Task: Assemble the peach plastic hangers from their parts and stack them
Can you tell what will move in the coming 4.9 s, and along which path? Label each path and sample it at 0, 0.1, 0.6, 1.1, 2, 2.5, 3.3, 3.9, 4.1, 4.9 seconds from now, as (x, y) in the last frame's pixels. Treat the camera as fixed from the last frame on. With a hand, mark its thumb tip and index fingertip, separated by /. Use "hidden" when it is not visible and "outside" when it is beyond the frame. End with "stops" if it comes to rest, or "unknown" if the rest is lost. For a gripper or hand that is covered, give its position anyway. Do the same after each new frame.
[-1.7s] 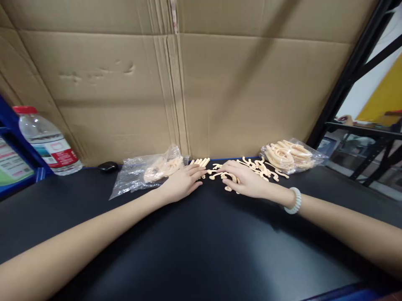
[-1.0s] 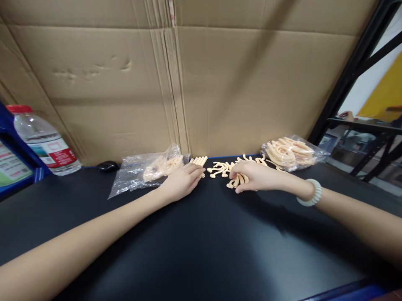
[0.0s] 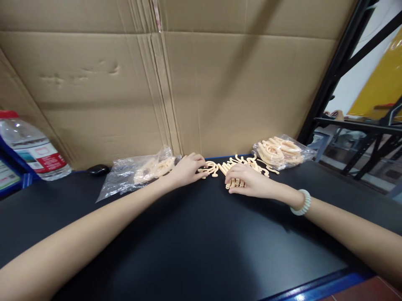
peach plastic hanger arm: hidden hidden hidden (178, 173) (178, 173) (177, 174) (177, 175) (197, 218) (193, 201) (188, 192)
peach plastic hanger hook: hidden hidden hidden hidden hidden hidden (203, 151) (209, 178) (205, 180) (214, 180)
bunch of peach hanger arms: (234, 181) (234, 181) (234, 176) (224, 167) (212, 166) stops
right hand: (227, 191)/(228, 188) (227, 190)/(228, 188) (233, 188)/(226, 175) (226, 180)/(226, 181) (234, 161)/(232, 160) (222, 169)/(220, 172) (206, 153)/(204, 155) (218, 174)/(219, 177) (213, 182)/(215, 183) (210, 193)/(217, 181)

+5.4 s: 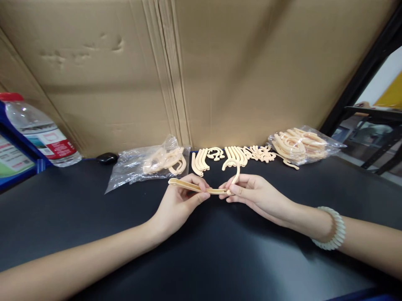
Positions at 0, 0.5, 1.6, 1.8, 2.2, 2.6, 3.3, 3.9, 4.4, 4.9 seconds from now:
peach plastic hanger arm: (196, 187) (198, 198) (192, 178) (191, 178) (187, 175) (187, 176) (191, 183) (193, 186) (191, 185) (187, 177)
peach plastic hanger hook: (236, 168) (233, 170) (223, 168) (222, 165) (219, 163) (205, 169) (209, 184) (210, 189) (207, 186) (218, 165)
peach plastic hanger arm: hidden hidden (226, 156) (227, 153) (234, 155) (226, 166) (232, 169) (234, 174) (229, 176) (241, 172)
left hand: (211, 192)/(206, 193) (212, 199)/(214, 205) (218, 196)/(208, 187) (217, 194)/(207, 185) (213, 189)/(203, 181) (214, 191)/(208, 184) (220, 200)/(218, 198) (222, 205)/(221, 203) (216, 207)/(213, 201) (216, 197)/(211, 192)
right hand: (227, 187)/(225, 190) (225, 192)/(229, 195) (226, 183)/(219, 177) (234, 163)/(225, 159) (239, 158)/(233, 159) (241, 161)/(234, 164) (224, 190)/(220, 184) (222, 194)/(220, 185) (218, 204)/(218, 197) (219, 193)/(226, 184)

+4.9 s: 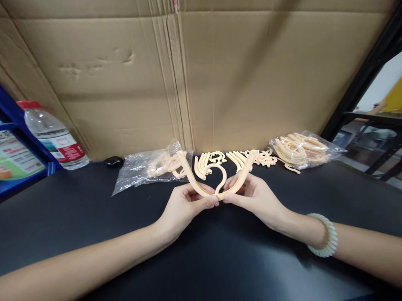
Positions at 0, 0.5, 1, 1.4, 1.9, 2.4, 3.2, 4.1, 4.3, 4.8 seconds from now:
peach plastic hanger arm: (193, 181) (203, 184) (211, 189) (212, 183) stops
peach plastic hanger hook: hidden hidden hidden hidden hidden hidden hidden (216, 158) (218, 153) (220, 147)
left hand: (220, 200)/(215, 195) (189, 178)/(179, 167) (205, 200)/(212, 194) (209, 204)/(213, 194) (205, 199)/(209, 191) (205, 200)/(208, 194) (205, 201)/(207, 201) (193, 175)/(203, 179) (195, 176)/(201, 179) (201, 172)/(209, 173)
right hand: (223, 196)/(229, 188) (252, 169)/(257, 164) (250, 182)/(251, 185) (249, 180)/(251, 183) (251, 180)/(247, 181) (256, 178)/(253, 180) (257, 178)/(253, 180) (217, 162)/(218, 163) (218, 154)/(217, 156) (235, 139)/(233, 142)

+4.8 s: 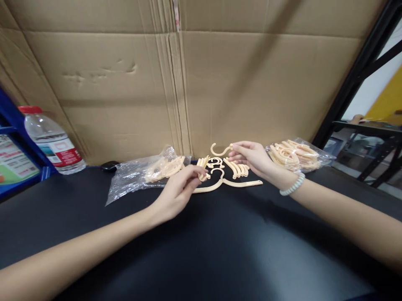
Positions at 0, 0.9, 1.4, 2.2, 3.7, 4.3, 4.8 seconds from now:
peach plastic hanger arm: (199, 175) (190, 191) (193, 200) (195, 202) (188, 188) (182, 206) (191, 194)
peach plastic hanger hook: (217, 153) (233, 180) (229, 176) (230, 178) (220, 176) (216, 220) (212, 191)
peach plastic hanger arm: hidden (228, 166) (228, 166) (228, 166) (235, 165) (232, 172) (234, 178)
left hand: (198, 177)/(207, 178) (210, 198)/(202, 200) (215, 203)/(206, 210) (218, 209)/(211, 210) (215, 200)/(212, 193) (218, 205)/(215, 201) (221, 210)/(218, 207)
right hand: (232, 146)/(230, 148) (226, 190)/(226, 188) (222, 200)/(223, 201) (220, 202)/(230, 204) (245, 160)/(240, 159) (226, 195)/(225, 187) (223, 200)/(220, 191)

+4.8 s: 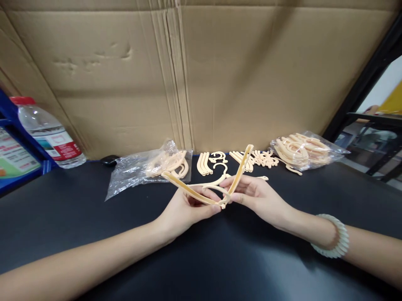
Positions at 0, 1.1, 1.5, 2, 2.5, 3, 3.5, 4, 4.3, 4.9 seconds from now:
peach plastic hanger arm: (192, 191) (189, 188) (187, 185) (205, 195) (213, 193) (211, 188) (211, 187) stops
peach plastic hanger hook: (215, 188) (230, 174) (215, 169) (222, 171) (226, 171) (225, 168) stops
peach plastic hanger arm: (239, 174) (241, 174) (247, 174) (249, 188) (247, 187) (246, 184) (242, 182) (237, 181) stops
left hand: (225, 208)/(221, 205) (221, 200)/(217, 197) (219, 196)/(213, 193) (191, 179)/(181, 165) (223, 223)/(223, 207) (221, 219)/(220, 201) (210, 202)/(211, 190) (194, 188)/(203, 188) (193, 188)/(203, 188) (193, 198)/(203, 206)
right hand: (227, 198)/(223, 188) (223, 203)/(224, 195) (231, 192)/(234, 184) (258, 187)/(258, 183) (253, 186)/(253, 190) (246, 182)/(241, 179) (244, 183)/(237, 177) (243, 186)/(242, 187) (243, 186)/(241, 189) (240, 194)/(239, 200)

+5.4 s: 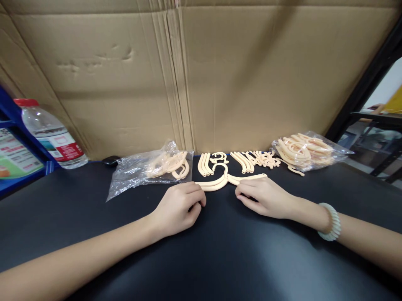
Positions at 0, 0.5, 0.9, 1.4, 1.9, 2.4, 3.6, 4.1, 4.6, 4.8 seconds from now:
peach plastic hanger arm: (200, 166) (200, 166) (200, 166) (200, 166) (200, 166) (200, 166) (194, 165) (199, 172) (196, 176) (205, 175)
peach plastic hanger hook: hidden hidden hidden (216, 161) (216, 161) (216, 161) (225, 139) (241, 163) (239, 172) (240, 176)
left hand: (196, 201)/(203, 209) (196, 201)/(202, 209) (197, 200)/(202, 209) (198, 201)/(202, 210) (195, 186)/(204, 188) (183, 174)/(200, 175) (191, 175)/(196, 181) (191, 176)/(203, 178) (195, 175)/(199, 180) (196, 175)/(209, 177)
right hand: (241, 196)/(240, 201) (240, 196)/(240, 201) (240, 196)/(240, 201) (240, 196)/(240, 201) (240, 196)/(239, 200) (242, 174)/(240, 178) (231, 140)/(229, 141) (240, 165)/(240, 163) (238, 175)/(237, 168) (244, 166)/(236, 172)

